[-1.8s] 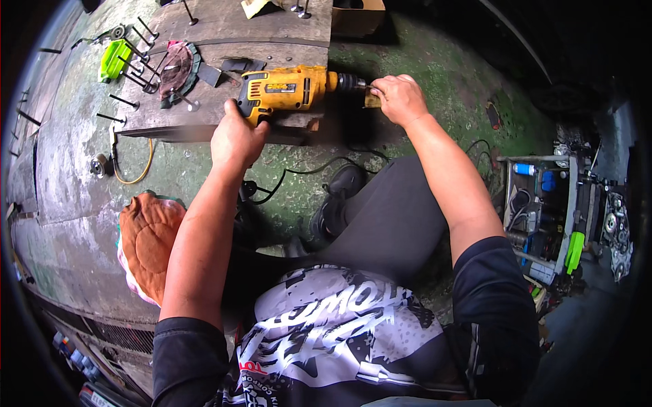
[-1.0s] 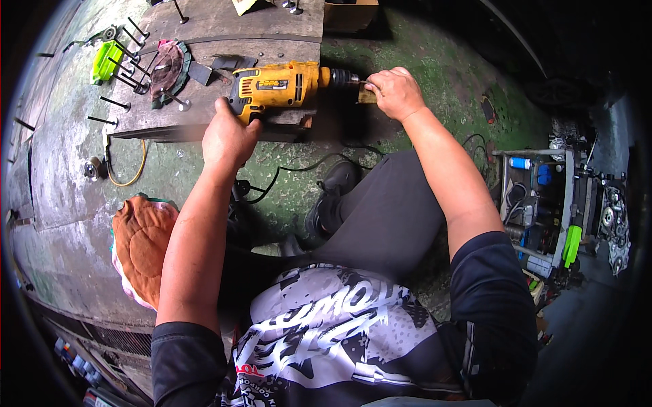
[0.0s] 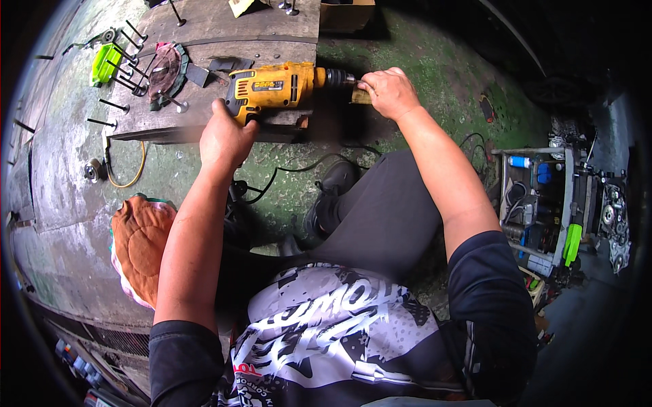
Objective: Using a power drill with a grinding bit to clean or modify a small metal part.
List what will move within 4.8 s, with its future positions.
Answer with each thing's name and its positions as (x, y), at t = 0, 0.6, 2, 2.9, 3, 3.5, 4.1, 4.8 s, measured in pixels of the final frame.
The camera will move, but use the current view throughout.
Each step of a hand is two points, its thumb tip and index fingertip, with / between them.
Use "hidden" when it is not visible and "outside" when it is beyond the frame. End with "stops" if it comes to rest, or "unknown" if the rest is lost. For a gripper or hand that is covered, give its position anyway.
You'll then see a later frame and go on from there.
yellow power drill: (275, 85) (275, 85) (274, 85) (274, 86) (274, 86) (275, 86) (271, 87) (304, 78)
yellow-backed sandpaper sheet: (361, 96) (361, 96) (359, 96) (360, 96) (360, 96) (365, 92) (425, 58) (193, 83)
metal engine valve: (360, 81) (359, 81) (359, 81) (359, 81) (359, 81) (362, 80) (372, 82) (380, 84)
left hand: (250, 123)/(222, 108) (251, 123)/(222, 108) (251, 123)/(222, 109) (251, 123)/(222, 109) (251, 123)/(222, 110) (252, 123)/(223, 113) (256, 122)/(222, 111) (270, 120)/(233, 107)
right hand: (361, 85)/(369, 87) (363, 86)/(370, 87) (360, 85)/(369, 87) (361, 84)/(371, 87) (362, 85)/(371, 88) (370, 82)/(376, 82) (441, 55)/(438, 59) (192, 60)/(206, 49)

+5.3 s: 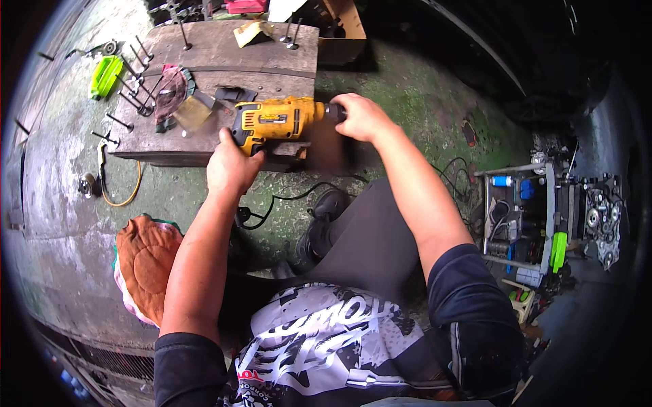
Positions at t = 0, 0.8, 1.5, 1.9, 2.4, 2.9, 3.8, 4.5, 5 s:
metal engine valve: (183, 130) (183, 130) (183, 130) (183, 130) (183, 130) (183, 130) (183, 130) (183, 130) (167, 116)
left hand: (260, 153)/(228, 138) (256, 152)/(222, 132) (254, 154)/(223, 133) (253, 153)/(224, 133) (255, 152)/(223, 133) (260, 154)/(223, 133) (261, 154)/(229, 139) (267, 153)/(232, 137) (183, 110)/(154, 96)
right hand: (343, 123)/(337, 102) (324, 117)/(321, 111) (324, 118)/(322, 112) (319, 122)/(319, 89) (316, 125)/(317, 105) (332, 117)/(327, 111) (335, 120)/(330, 115) (342, 128)/(339, 99) (355, 126)/(362, 108)

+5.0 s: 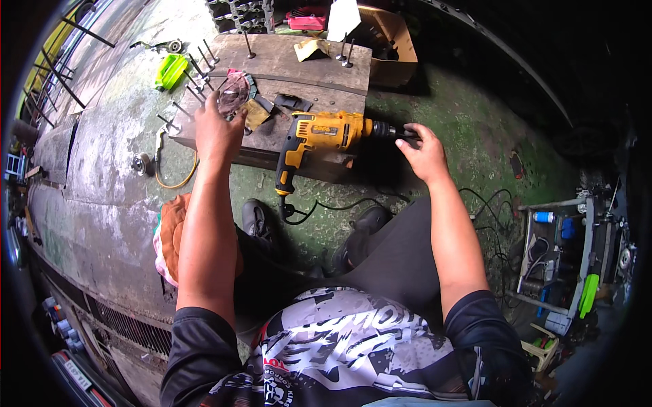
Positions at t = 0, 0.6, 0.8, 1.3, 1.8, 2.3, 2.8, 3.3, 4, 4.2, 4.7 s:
metal engine valve: (414, 136) (407, 135) (407, 133) (408, 133) (411, 138) (411, 138) (411, 138) (411, 136) (411, 133) (411, 133) (361, 68)
metal engine valve: (228, 114) (209, 95) (214, 95) (251, 89) (330, 149) (402, 65) (388, 63) hidden hidden hidden hidden
left hand: (242, 111)/(216, 96) (193, 101)/(200, 97) (203, 100)/(209, 94) (219, 89)/(228, 89) (326, 139)/(327, 129) (315, 126)/(310, 107) (313, 146)/(302, 122) (309, 150)/(290, 131) (307, 170)/(288, 154) (295, 168)/(285, 155) (304, 132)/(277, 116)
right hand: (399, 144)/(407, 128) (400, 138)/(401, 130) (399, 138)/(401, 130) (400, 135)/(402, 128) (343, 163)/(343, 148) (403, 65)/(400, 71) (403, 45)/(395, 62) (386, 144)/(384, 121) (400, 147)/(403, 135) (421, 136)/(426, 138) (360, 65)/(363, 62)

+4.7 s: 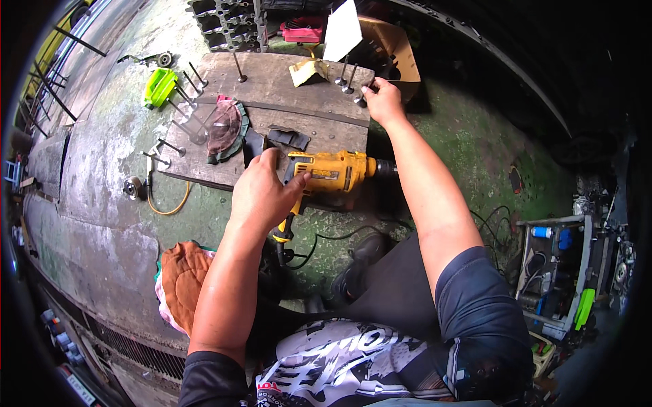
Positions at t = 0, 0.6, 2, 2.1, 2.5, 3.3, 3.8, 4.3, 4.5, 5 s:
dark metal engine valve: (239, 68) hidden (409, 165) (405, 167) (398, 162) (416, 169) (420, 163) (423, 166) (422, 176) (425, 168)
left hand: (304, 175)/(274, 154) (235, 66)/(233, 53) (306, 205)/(279, 181) (306, 205)/(281, 184) (300, 203)/(278, 182) (304, 199)/(277, 174) (301, 199)/(280, 178) (307, 201)/(281, 185) stops
right hand: (363, 89)/(365, 85) (391, 136)/(393, 115) (418, 173)/(418, 167) (414, 176)/(414, 170) (403, 170)/(402, 166) (377, 169)/(373, 156) (378, 166)/(375, 158) (377, 166)/(376, 158) (378, 165)/(376, 158) (383, 167)/(383, 159)

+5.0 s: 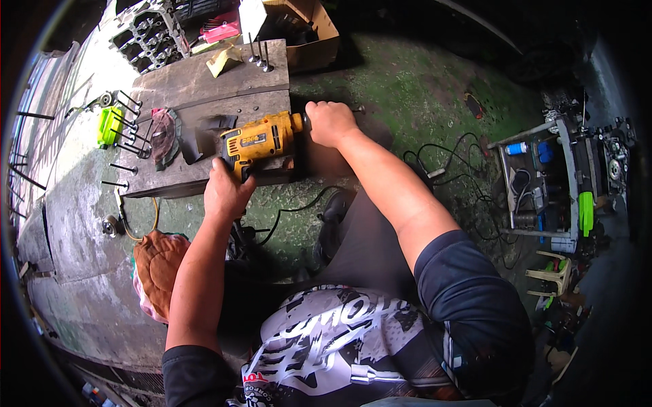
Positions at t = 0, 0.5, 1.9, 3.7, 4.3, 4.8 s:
dark metal engine valve: (359, 110) (359, 112) hidden (341, 117) (345, 111) (343, 111)
small gray sandpaper piece: (215, 122) (215, 122) (215, 122) (261, 139) (382, 95) (361, 105)
left hand: (251, 178)/(224, 171) (251, 178)/(224, 170) (264, 177)/(225, 164) (247, 148)/(249, 143) (251, 171)/(219, 160) (245, 174)/(221, 165)
right hand: (318, 123)/(316, 115) (317, 126)/(315, 116) (303, 131)/(293, 95) (258, 144)/(253, 137) (375, 93)/(380, 90) (357, 99)/(361, 99)

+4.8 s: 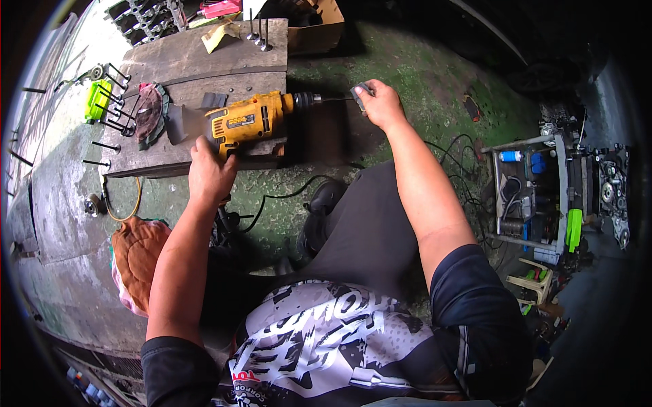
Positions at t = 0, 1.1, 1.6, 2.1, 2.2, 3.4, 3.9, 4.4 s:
small gray sandpaper piece: (360, 95) (378, 87) (367, 91) (366, 87) (382, 89) (365, 106) (365, 107) (383, 110)
right hand: (356, 88)/(360, 88) (371, 80)/(376, 82) (360, 92)/(369, 90) (363, 85)/(372, 85) (376, 79)/(380, 79) (366, 102)/(372, 102) (365, 102)/(374, 103) (380, 105)/(385, 106)

